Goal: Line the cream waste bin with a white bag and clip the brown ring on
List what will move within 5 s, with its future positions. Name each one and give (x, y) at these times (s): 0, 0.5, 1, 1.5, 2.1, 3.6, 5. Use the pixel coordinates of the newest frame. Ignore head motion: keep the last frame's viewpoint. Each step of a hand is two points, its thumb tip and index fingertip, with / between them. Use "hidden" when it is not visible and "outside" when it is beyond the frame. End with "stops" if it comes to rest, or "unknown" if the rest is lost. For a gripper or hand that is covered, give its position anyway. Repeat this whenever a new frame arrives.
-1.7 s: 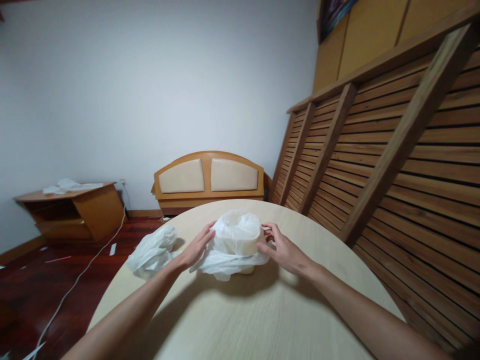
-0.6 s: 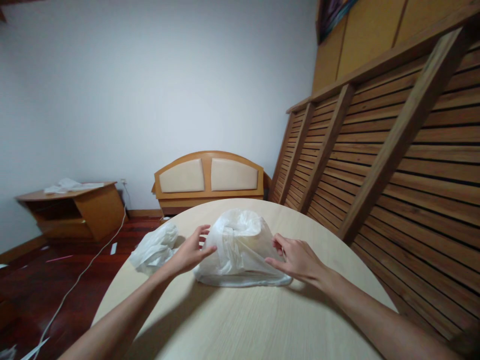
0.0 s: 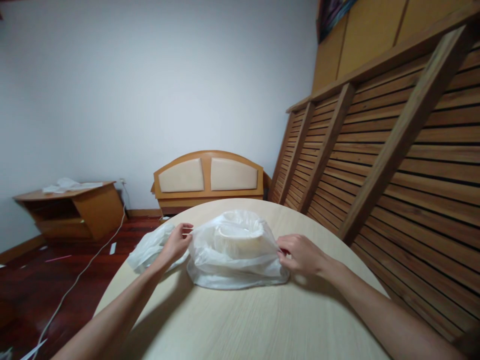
cream waste bin: (240, 244) (240, 244) (240, 244) (240, 238) (247, 224) (251, 252) (251, 252)
white plastic bin liner: (237, 257) (239, 253) (241, 250) (244, 256) (248, 247) (248, 272) (256, 275)
left hand: (195, 232)/(193, 227) (225, 211)/(222, 215) (230, 215)/(226, 214) (218, 242)/(219, 229) (227, 267)/(230, 248) (245, 220)/(239, 226) (237, 215)/(231, 218)
right hand: (280, 253)/(285, 258) (258, 214)/(257, 219) (263, 219)/(263, 221) (256, 230)/(254, 214) (260, 218)/(256, 216) (259, 218)/(258, 224) (262, 217)/(265, 224)

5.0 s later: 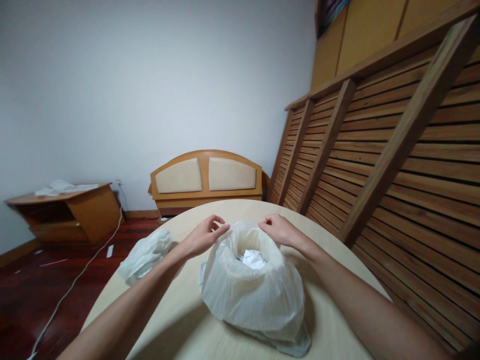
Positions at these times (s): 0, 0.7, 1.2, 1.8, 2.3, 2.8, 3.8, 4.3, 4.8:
white plastic bin liner: (253, 294) (251, 295) (248, 299) (255, 301) (262, 310) (253, 299) (252, 299) (257, 302) (257, 308)
brown bin ring: (245, 227) (245, 227) (245, 227) (245, 227) (245, 227) (245, 227) (245, 227) (270, 231) (266, 220)
left hand: (232, 226)/(226, 227) (222, 249)/(218, 243) (211, 264)/(202, 279) (218, 257)/(221, 236) (250, 307)/(228, 244) (224, 277)/(208, 214) (222, 282)/(207, 222) (245, 295)/(219, 241) (240, 308)/(214, 239)
right hand: (260, 225)/(263, 233) (230, 225)/(227, 228) (231, 220)/(229, 224) (255, 207)/(247, 213) (264, 294)/(271, 233) (277, 278)/(258, 229) (255, 231)/(250, 224) (268, 243)/(271, 241) (270, 232)/(283, 235)

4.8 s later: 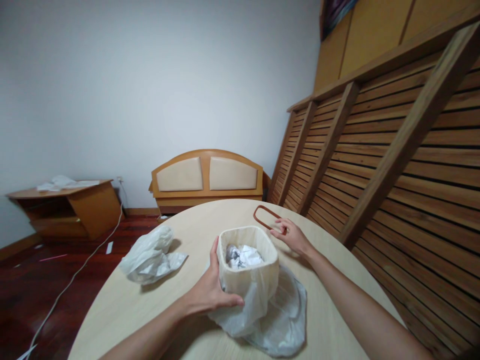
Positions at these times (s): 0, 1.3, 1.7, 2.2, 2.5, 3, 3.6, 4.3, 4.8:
cream waste bin: (247, 266) (245, 269) (245, 269) (245, 269) (246, 269) (231, 224) (193, 211) (181, 218) (179, 220)
white plastic bin liner: (259, 303) (251, 299) (251, 299) (251, 299) (252, 302) (237, 241) (204, 217) (194, 221) (189, 223)
brown bin ring: (269, 218) (246, 245) (247, 246) (248, 248) (248, 248) (226, 201) (190, 195) (178, 201) (177, 204)
left hand: (242, 302)/(217, 235) (228, 226)/(234, 228) (229, 227)/(235, 228) (230, 228)/(234, 227) (253, 280)/(254, 266) (228, 211)/(226, 209) (198, 203)/(197, 204) (190, 210)/(189, 204) (247, 259)/(245, 246)
right hand: (271, 230)/(284, 234) (265, 271)/(268, 252) (265, 266)/(256, 251) (265, 269)/(247, 230) (265, 269)/(248, 225) (266, 222)/(264, 203) (260, 238)/(260, 227) (259, 245)/(260, 235) (253, 251)/(254, 239)

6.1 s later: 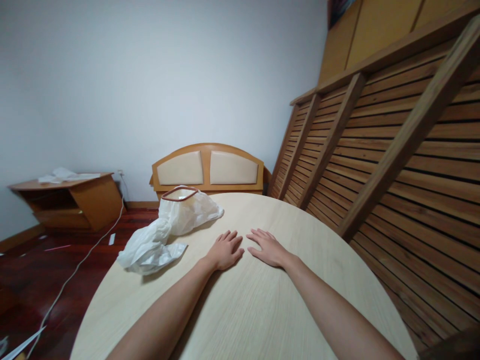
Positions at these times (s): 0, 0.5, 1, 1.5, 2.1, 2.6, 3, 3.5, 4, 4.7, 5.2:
cream waste bin: (181, 210) (181, 210) (181, 210) (180, 210) (184, 210) (210, 211) (233, 220) (248, 234) (249, 242) stops
white plastic bin liner: (191, 213) (191, 213) (191, 213) (201, 212) (197, 213) (219, 217) (237, 229) (260, 251) (263, 261) (263, 265) (263, 267)
brown bin ring: (179, 194) (179, 194) (179, 194) (179, 194) (181, 194) (208, 195) (231, 201) (248, 214) (249, 224) stops
left hand: (243, 251)/(242, 238) (243, 251)/(242, 239) (243, 251)/(242, 240) (198, 209)/(198, 197) (184, 206)/(190, 199) (204, 205)/(211, 203) (224, 211)/(232, 209) (236, 228)/(244, 228) (240, 244)/(245, 240) (241, 244)/(240, 243) (245, 249)/(241, 247)

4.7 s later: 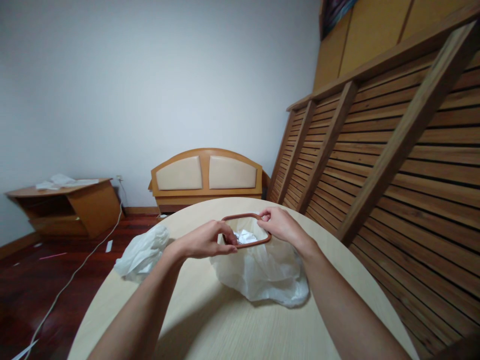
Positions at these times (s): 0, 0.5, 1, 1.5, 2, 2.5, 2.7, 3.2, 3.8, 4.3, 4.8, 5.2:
left hand: (237, 251)/(236, 250) (241, 255)/(237, 253) (242, 256)/(239, 254) (235, 231)/(236, 229) (226, 223)/(224, 229) (227, 224)/(225, 229) (227, 223)/(226, 227) (226, 223)/(225, 228) (224, 223)/(225, 227) stops
right hand: (261, 222)/(258, 221) (257, 222)/(256, 223) (260, 223)/(256, 223) (261, 224)/(257, 223) (261, 224)/(255, 223) (261, 224)/(255, 222) (260, 223)/(255, 221) (259, 222)/(255, 220) (258, 223)/(256, 223) (266, 226)/(263, 229) (264, 224)/(264, 226) (262, 222)/(262, 223)

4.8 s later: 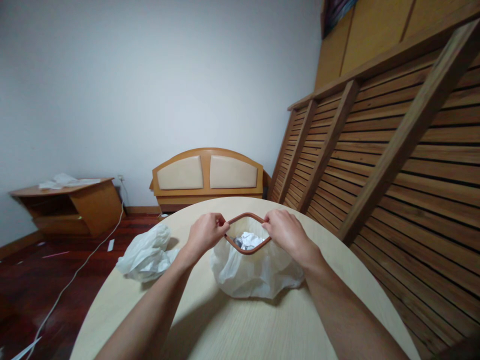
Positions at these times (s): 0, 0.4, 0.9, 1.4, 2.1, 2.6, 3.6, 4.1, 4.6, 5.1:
brown bin ring: (247, 233) (247, 232) (244, 231) (244, 230) (243, 230) (244, 230) (245, 229) (245, 227) (247, 221) (249, 214)
left hand: (225, 224)/(225, 228) (225, 225)/(224, 229) (221, 223)/(220, 227) (222, 223)/(220, 227) (222, 221)/(221, 225) (222, 220)/(221, 224) (224, 220)/(223, 223) (223, 218)/(222, 221) (232, 212)/(232, 209) (245, 230)/(246, 231)
right hand: (266, 223)/(265, 226) (264, 222)/(263, 223) (243, 238)/(242, 241) (245, 247)/(242, 253) (242, 249)/(238, 254) (260, 220)/(261, 221) (265, 220)/(263, 221) (261, 216)/(260, 216) (265, 214)/(263, 215) (268, 211)/(269, 214)

